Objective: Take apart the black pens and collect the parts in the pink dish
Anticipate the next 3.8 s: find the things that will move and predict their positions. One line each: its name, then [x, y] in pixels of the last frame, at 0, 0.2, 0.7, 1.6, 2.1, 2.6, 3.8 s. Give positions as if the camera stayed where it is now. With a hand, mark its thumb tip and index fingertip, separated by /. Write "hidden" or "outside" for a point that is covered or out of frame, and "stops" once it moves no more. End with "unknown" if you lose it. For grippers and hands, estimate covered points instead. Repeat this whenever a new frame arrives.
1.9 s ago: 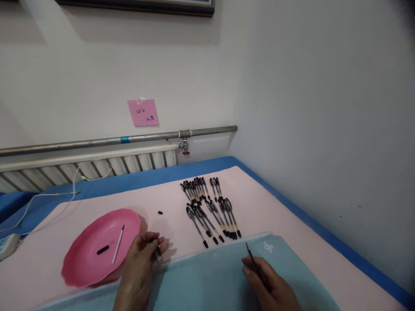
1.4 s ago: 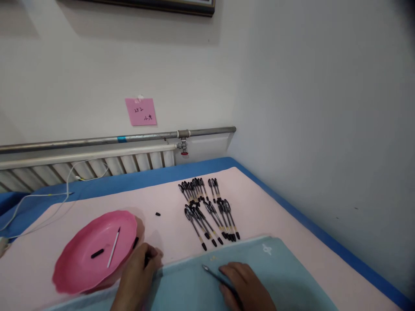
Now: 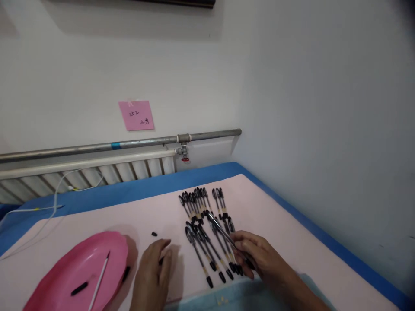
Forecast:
capped black pen: [230, 239] [206, 264] [207, 267] [201, 266] [242, 239] [245, 236] [245, 236]
black pen with clear barrel: hidden hidden hidden hidden hidden [213, 254] [172, 274]
left hand: [173, 251]/[170, 243] [181, 247]/[186, 243] [156, 241]/[157, 245] [178, 255]/[181, 253] [152, 249]/[152, 245] [147, 253]/[150, 246] [152, 247]/[160, 244]
right hand: [238, 242]/[229, 243] [218, 266]/[210, 267] [214, 270]/[206, 270] [220, 273]/[210, 270] [246, 242]/[246, 242] [215, 253]/[212, 260] [188, 289]/[184, 288]

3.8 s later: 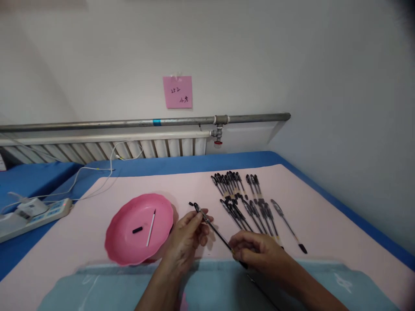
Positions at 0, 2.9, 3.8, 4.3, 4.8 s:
uncapped black pen: [263, 292] [263, 292] outside [246, 307] [193, 281]
black pen with clear barrel: [220, 237] hidden [351, 271] [340, 296] [238, 280]
clear and black pen cap: [200, 213] [194, 219] stops
black pen end cap: [244, 264] hidden outside outside outside
left hand: [205, 211]/[207, 212] [130, 258]/[133, 256] outside outside outside

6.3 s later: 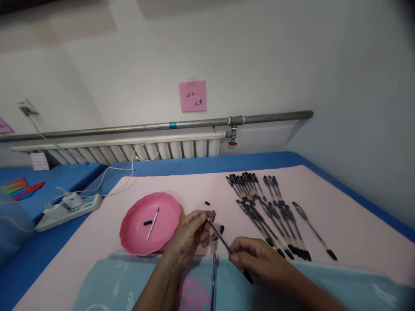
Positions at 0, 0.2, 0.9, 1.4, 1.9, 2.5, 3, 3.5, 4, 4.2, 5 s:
black pen with clear barrel: [228, 248] [229, 253] [230, 255] [227, 254] [229, 251] [229, 251] [233, 247] [236, 241] [239, 228] stops
black ink refill: hidden hidden hidden [212, 238] [205, 221] [136, 207] [154, 221] [162, 220] stops
black pen end cap: [248, 276] [249, 279] [250, 283] hidden hidden [249, 278] [252, 273] [254, 266] [232, 254] hidden hidden
left hand: [206, 211]/[212, 216] [208, 214]/[203, 226] [212, 217]/[203, 229] [200, 211]/[193, 224] [181, 207]/[181, 212] [147, 202]/[148, 207] [147, 215]/[151, 214] [156, 218]/[155, 223] [240, 263]/[228, 259] [235, 255]/[231, 262] [237, 245]/[233, 259]
right hand: [232, 256]/[235, 260] [232, 260]/[236, 263] [232, 261]/[238, 265] [233, 265]/[239, 269] [232, 257]/[239, 264] [229, 259]/[236, 265] [232, 251]/[237, 260] [236, 244]/[241, 254] [232, 235]/[235, 243] [232, 236]/[236, 245] [236, 233]/[234, 237]

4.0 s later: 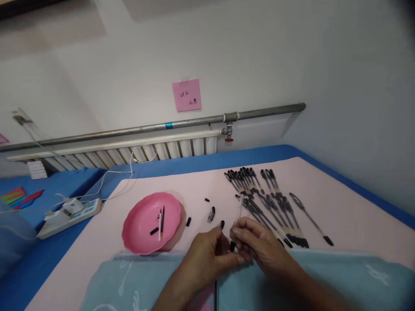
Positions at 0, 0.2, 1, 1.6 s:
black pen with clear barrel: [237, 221] [238, 222] [240, 220] [219, 236]
left hand: [240, 254]/[228, 251] [235, 246]/[232, 254] [236, 237]/[233, 251] [228, 227]/[226, 237]
right hand: [231, 228]/[235, 235] [231, 229]/[235, 237] [234, 225]/[233, 230] [220, 248]/[224, 253]

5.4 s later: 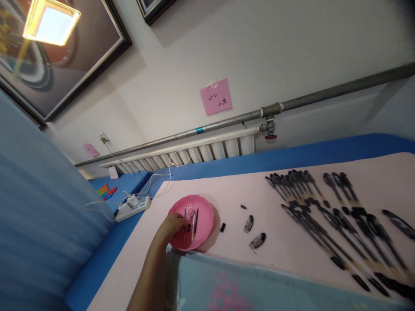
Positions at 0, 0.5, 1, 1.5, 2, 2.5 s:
black pen with clear barrel: [185, 221] [186, 217] [195, 235] stops
left hand: [188, 220]/[187, 223] [191, 214]/[188, 221] [293, 307]/[297, 292] [280, 275]/[284, 283] [283, 276]/[283, 288] [271, 268]/[283, 276]

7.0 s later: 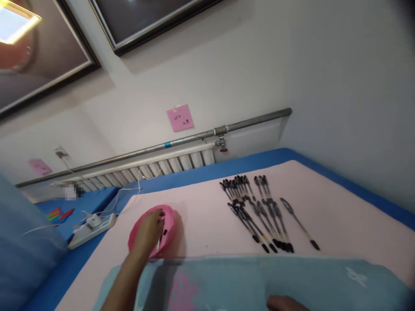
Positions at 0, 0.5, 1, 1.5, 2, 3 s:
pink dish: [153, 232] [159, 233] [206, 229] stops
capped black pen: [300, 224] [300, 224] [296, 216] [214, 225] [215, 226] [202, 239]
left hand: [163, 219]/[167, 214] [178, 242]/[182, 243] [230, 239]/[230, 234] [200, 202]/[208, 201] [196, 204]/[200, 201] [163, 200]/[136, 181]

